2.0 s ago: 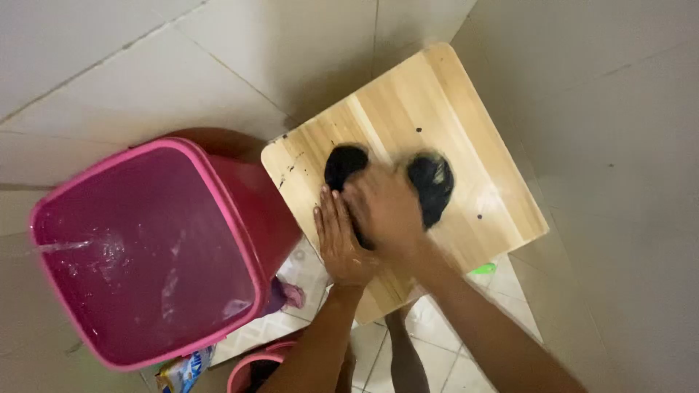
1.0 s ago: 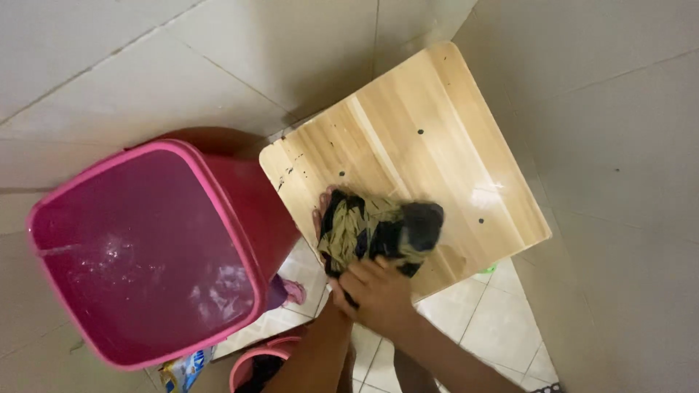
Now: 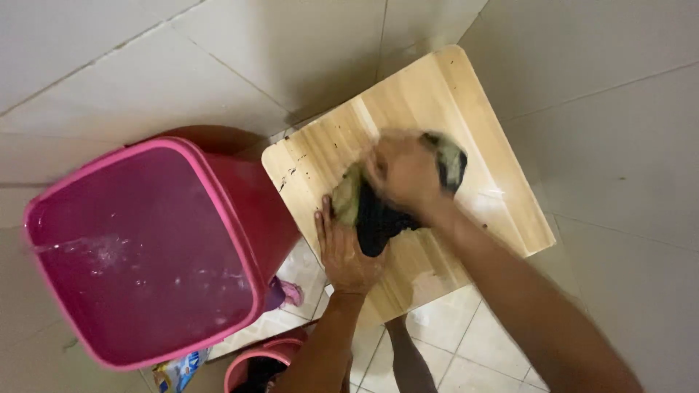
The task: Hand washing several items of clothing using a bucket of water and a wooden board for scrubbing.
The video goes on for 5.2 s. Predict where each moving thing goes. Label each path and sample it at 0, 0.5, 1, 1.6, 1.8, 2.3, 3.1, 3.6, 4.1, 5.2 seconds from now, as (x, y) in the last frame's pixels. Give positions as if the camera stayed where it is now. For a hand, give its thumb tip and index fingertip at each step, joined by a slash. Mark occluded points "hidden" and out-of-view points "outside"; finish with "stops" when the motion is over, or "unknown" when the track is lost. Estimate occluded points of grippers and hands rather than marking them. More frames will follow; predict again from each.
black and olive garment: (393, 196) (418, 204) (409, 170) (429, 145) (437, 153) (460, 170) (376, 169) (390, 143) (421, 172) (436, 241)
left hand: (383, 233)/(360, 216) (387, 230)/(346, 196) (391, 233)/(355, 202) (394, 239)/(358, 199) (397, 231)/(359, 193) (401, 246)/(393, 223) (392, 227)/(386, 206) (337, 245)/(371, 227) (390, 240)/(356, 192) outside/(415, 385)
right hand: (366, 157)/(380, 159) (373, 239)/(365, 217) (376, 66)/(378, 51) (475, 181)/(410, 101) (462, 195)/(439, 133) (489, 254)/(471, 212) (391, 289)/(381, 248) (409, 253)/(410, 212) (405, 261)/(392, 241) outside

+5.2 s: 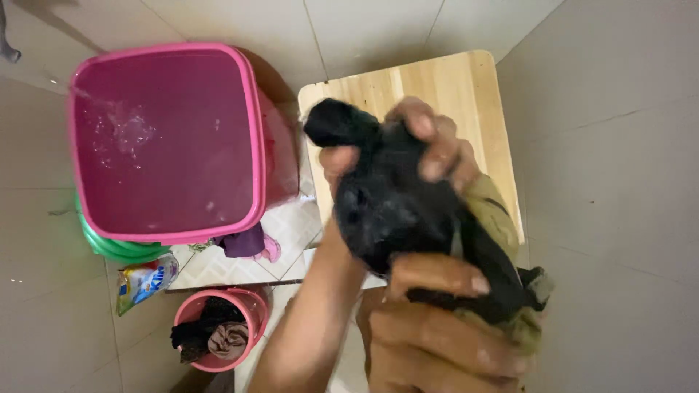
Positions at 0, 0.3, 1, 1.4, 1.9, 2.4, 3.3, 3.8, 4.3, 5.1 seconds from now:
black and olive garment: (421, 213) (423, 218) (401, 176) (393, 173) (331, 249) (234, 303) stops
purple garment: (242, 241) (242, 241) (242, 241) (242, 241) (242, 241) (242, 241) (231, 222) (214, 238) (182, 273) (97, 314)
left hand: (347, 155)/(430, 135) (426, 138)/(432, 153) (391, 127)/(379, 126) (359, 131)/(367, 147) (219, 278)/(256, 260) (136, 374)/(160, 368) (195, 299)/(201, 292) (196, 300)/(206, 292) (197, 271)/(216, 264) (94, 303)/(138, 284)
right hand: (485, 288)/(486, 286) (448, 268)/(397, 270) (386, 206)/(399, 204) (373, 202)/(389, 193) (287, 321)/(275, 274) (178, 363)/(185, 336) (247, 231)/(262, 204) (239, 240)/(246, 236) (202, 294)/(207, 278) (168, 336)/(188, 289)

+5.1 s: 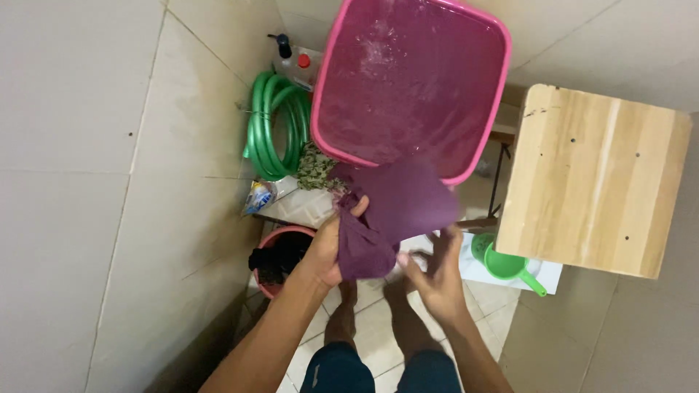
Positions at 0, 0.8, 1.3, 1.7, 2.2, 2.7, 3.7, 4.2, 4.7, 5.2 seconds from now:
purple garment: (393, 210) (499, 175) (447, 183) (404, 134) (385, 150) (455, 104) (606, 195) (596, 184) (588, 170) (589, 162)
left hand: (359, 201)/(381, 201) (402, 238)/(352, 162) (444, 207)/(439, 183) (377, 96)/(384, 112) (388, 109)/(378, 111) (464, 74)/(457, 64) (594, 155)/(611, 147) (602, 149)/(598, 133) (591, 181)/(594, 143) (572, 190)/(591, 149)
right hand: (403, 255)/(431, 222) (494, 196)/(499, 195) (495, 145)/(498, 141) (434, 108)/(444, 97) (395, 133)/(402, 120) (478, 95)/(483, 74) (645, 196)/(629, 190) (606, 175)/(616, 148) (593, 172)/(616, 147) (585, 172)/(608, 144)

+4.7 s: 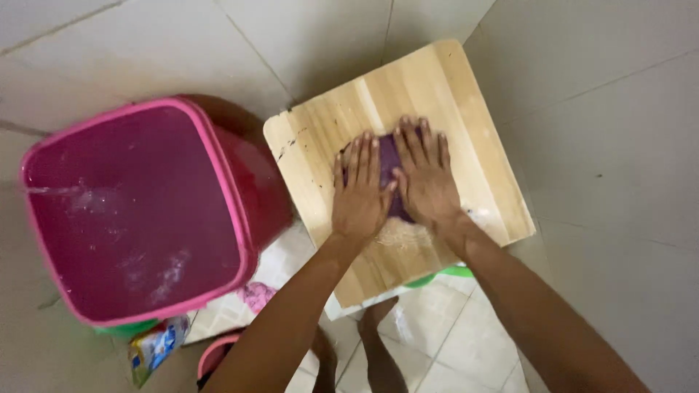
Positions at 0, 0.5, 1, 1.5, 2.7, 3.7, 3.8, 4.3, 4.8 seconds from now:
purple garment: (389, 169) (380, 164) (371, 174) (361, 180) (371, 195) (371, 172) (366, 171) (401, 188) (371, 198)
left hand: (398, 181)/(372, 139) (386, 203)/(372, 151) (368, 230)/(370, 193) (366, 235)/(365, 205) (368, 241)/(359, 199) (367, 237)/(368, 197) (366, 237)/(368, 197) (378, 249)/(365, 203) (366, 247)/(356, 207)
right hand: (395, 168)/(400, 127) (382, 179)/(384, 134) (376, 146)/(385, 125) (376, 178)/(363, 154) (350, 236)/(322, 223) (375, 126)/(384, 90) (376, 129)/(382, 95) (367, 206)/(342, 160) (351, 228)/(333, 198)

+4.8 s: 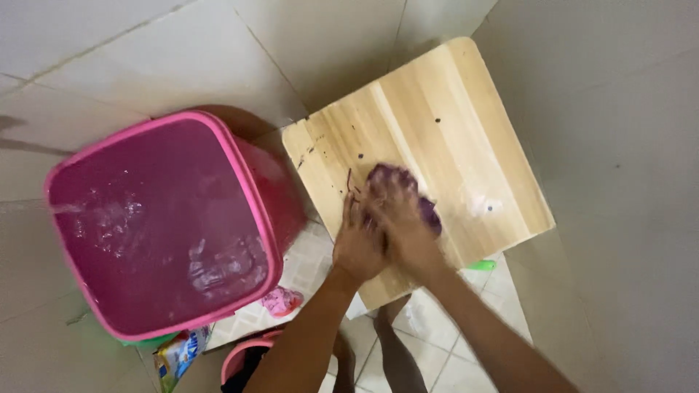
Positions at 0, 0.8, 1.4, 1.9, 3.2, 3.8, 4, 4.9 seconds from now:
purple garment: (402, 194) (380, 213) (177, 312) (134, 342) outside hidden hidden (281, 380)
left hand: (397, 243)/(385, 203) (410, 241)/(370, 187) (224, 276)/(197, 250) (230, 296)/(212, 251) (179, 326)/(108, 295) unknown
right hand: (384, 225)/(366, 196) (415, 152)/(409, 136) (225, 241)/(229, 204) (230, 321)/(211, 242) (220, 311)/(234, 328) unknown

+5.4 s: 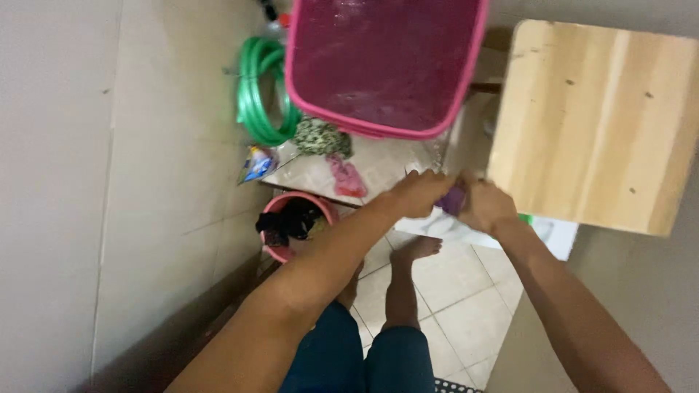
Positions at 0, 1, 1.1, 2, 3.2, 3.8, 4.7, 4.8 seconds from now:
purple garment: (450, 199) (285, 208) stops
pink and orange garment: (346, 177) (346, 177) (346, 177) (298, 203) (502, 119) (634, 142) (618, 124) (608, 118)
left hand: (428, 202)/(446, 185) (265, 238)/(252, 214) (266, 231)/(252, 208) (306, 218)/(289, 193) (493, 99)/(498, 101) (633, 120)/(640, 114) (555, 94)/(566, 98) (540, 97)/(555, 95)
right hand: (445, 208)/(457, 181) (320, 222)/(314, 203) (320, 210)/(316, 192) (310, 192)/(308, 194) (503, 141)/(534, 114) (668, 156)/(662, 152) (692, 131)/outside (682, 125)/outside

